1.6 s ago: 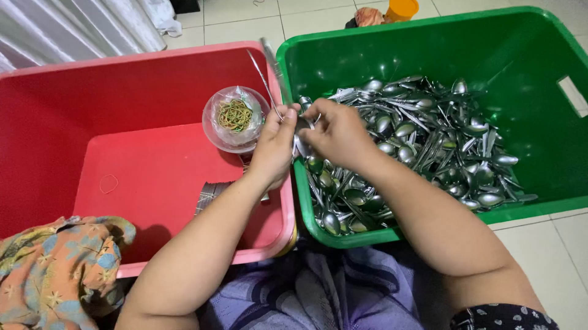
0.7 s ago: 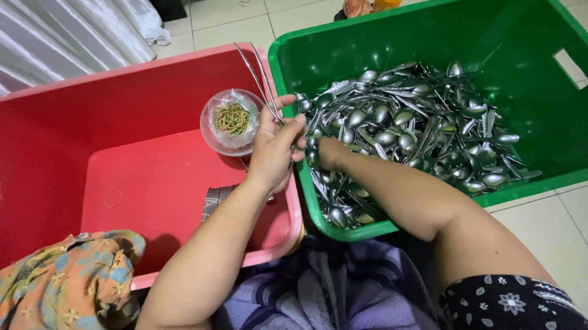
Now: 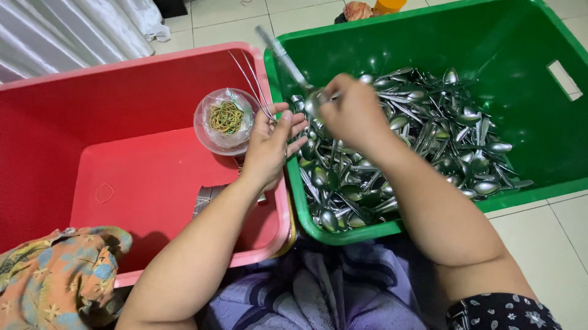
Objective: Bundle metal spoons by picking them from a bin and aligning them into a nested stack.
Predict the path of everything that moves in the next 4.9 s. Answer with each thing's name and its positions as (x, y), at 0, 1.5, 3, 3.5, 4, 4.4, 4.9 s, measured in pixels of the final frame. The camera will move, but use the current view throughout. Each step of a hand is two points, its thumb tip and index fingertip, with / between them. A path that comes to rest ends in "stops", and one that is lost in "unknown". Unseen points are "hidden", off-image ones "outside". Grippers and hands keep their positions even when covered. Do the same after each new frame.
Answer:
stack of nested metal spoons: (268, 114) (277, 117) (289, 120) stops
left hand: (286, 113)/(284, 105) (294, 124)/(293, 111) (294, 122)/(303, 116) (292, 123)/(297, 119) (309, 137)/(297, 114) (300, 125)/(301, 120) (298, 122)/(299, 119)
right hand: (326, 108)/(324, 98) (337, 98)/(344, 100) (331, 122)/(321, 115) (304, 161)/(299, 160) (332, 109)/(332, 104) (321, 150)/(314, 129) (329, 120)/(319, 116)

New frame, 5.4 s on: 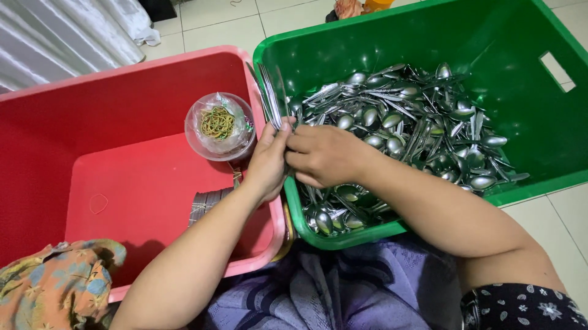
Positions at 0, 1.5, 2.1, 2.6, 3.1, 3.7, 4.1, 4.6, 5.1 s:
stack of nested metal spoons: (277, 121) (290, 121) (290, 129) (282, 125) (283, 129) (267, 124) (271, 126) (271, 126) (277, 127)
left hand: (281, 123)/(288, 118) (299, 126)/(303, 129) (310, 136)/(307, 136) (292, 134)/(294, 134) (300, 143)/(299, 139) (286, 131)/(284, 121) (296, 137)/(292, 123) (294, 134)/(292, 123) (295, 137)/(296, 128)
right hand: (295, 168)/(294, 158) (326, 145)/(328, 143) (327, 158)/(329, 155) (305, 147)/(307, 146) (325, 111)/(312, 115) (302, 139)/(298, 125) (311, 119)/(316, 109) (319, 170)/(311, 165) (323, 166)/(322, 165)

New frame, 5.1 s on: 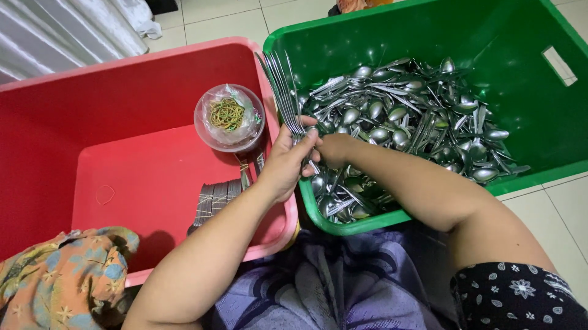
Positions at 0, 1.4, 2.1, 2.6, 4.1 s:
left hand: (311, 129)/(311, 121) (322, 142)/(307, 123) (321, 138)/(313, 123) (316, 136)/(308, 120) (308, 133)/(307, 122)
right hand: (331, 160)/(330, 159) (315, 118)/(315, 117) (332, 156)/(329, 156) (340, 107)/(336, 105) (346, 99)/(342, 100)

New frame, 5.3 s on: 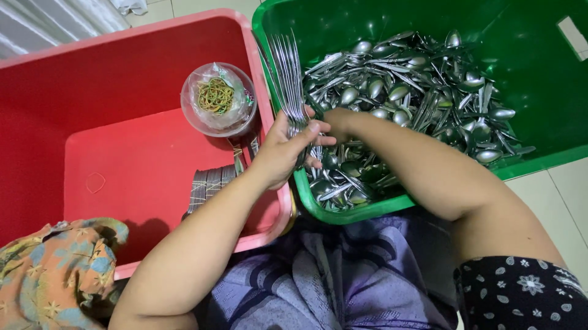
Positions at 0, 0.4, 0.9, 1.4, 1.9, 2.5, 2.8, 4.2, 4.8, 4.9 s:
stack of nested metal spoons: (294, 105) (288, 104) (294, 103) (286, 105) (281, 101) (288, 99) (291, 101) (276, 97) stops
metal spoon: hidden (347, 92) (313, 85) (304, 87) hidden hidden hidden hidden hidden hidden
metal spoon: hidden hidden hidden hidden (326, 92) (326, 90) (309, 86) hidden hidden hidden
metal spoon: hidden hidden hidden hidden hidden hidden hidden (331, 58) (298, 109) hidden
left hand: (315, 123)/(309, 112) (317, 136)/(304, 104) (324, 147)/(309, 109) (318, 123)/(308, 105) (313, 130)/(297, 98) (315, 132)/(306, 100) (318, 142)/(304, 101) (293, 112)/(295, 94) (289, 107)/(283, 95) (297, 110)/(289, 96)
right hand: (332, 139)/(330, 136) (344, 33)/(343, 32) (326, 49)/(319, 27) (349, 122)/(352, 118) (336, 58)/(339, 62) (334, 28)/(325, 43) (333, 33)/(320, 30) (337, 57)/(329, 52) (297, 124)/(301, 110) (313, 90)/(316, 87)

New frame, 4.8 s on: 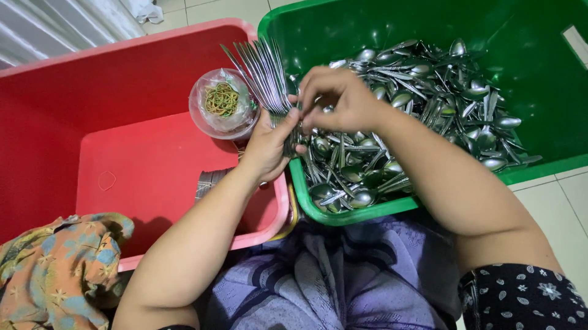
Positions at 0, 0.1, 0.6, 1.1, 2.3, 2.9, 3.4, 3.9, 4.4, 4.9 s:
stack of nested metal spoons: (277, 103) (278, 103) (284, 101) (285, 104) (292, 105) (291, 101) (294, 99) (288, 102) stops
metal spoon: hidden hidden hidden hidden hidden (345, 89) (321, 107) hidden hidden hidden
left hand: (293, 110)/(288, 99) (300, 112)/(293, 99) (304, 116)/(300, 105) (314, 129)/(301, 106) (323, 150)/(307, 107) (315, 140)/(307, 108) (317, 142)/(311, 112) (317, 136)/(301, 100) (320, 141)/(304, 99) (314, 130)/(298, 92)
right hand: (300, 126)/(304, 113) (317, 95)/(320, 91) (333, 165)/(338, 157) (328, 115)/(331, 108) (350, 140)/(353, 131) (360, 38)/(370, 46) (327, 51)/(340, 61) (330, 134)/(343, 139) (329, 146)/(340, 132) (330, 162)/(340, 136)

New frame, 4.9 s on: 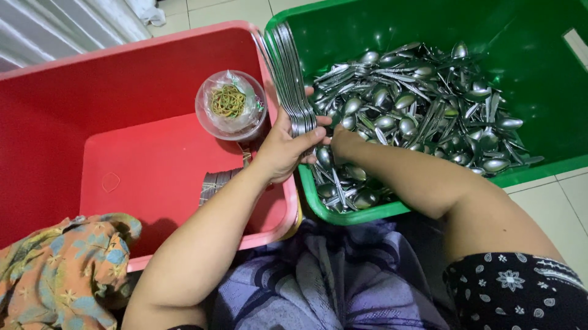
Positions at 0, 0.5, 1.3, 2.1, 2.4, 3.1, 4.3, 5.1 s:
left hand: (323, 129)/(307, 92) (323, 129)/(313, 107) (316, 134)/(310, 102) (324, 132)/(312, 101) (324, 131)/(317, 101) (322, 144)/(317, 102) (327, 137)/(318, 108) (323, 142)/(317, 105)
right hand: (334, 162)/(344, 136) (346, 136)/(356, 126) (411, 28)/(413, 30) (340, 108)/(340, 103) (362, 130)/(361, 126) (362, 41)/(368, 43) (362, 119)/(366, 112) (368, 75)/(369, 74)

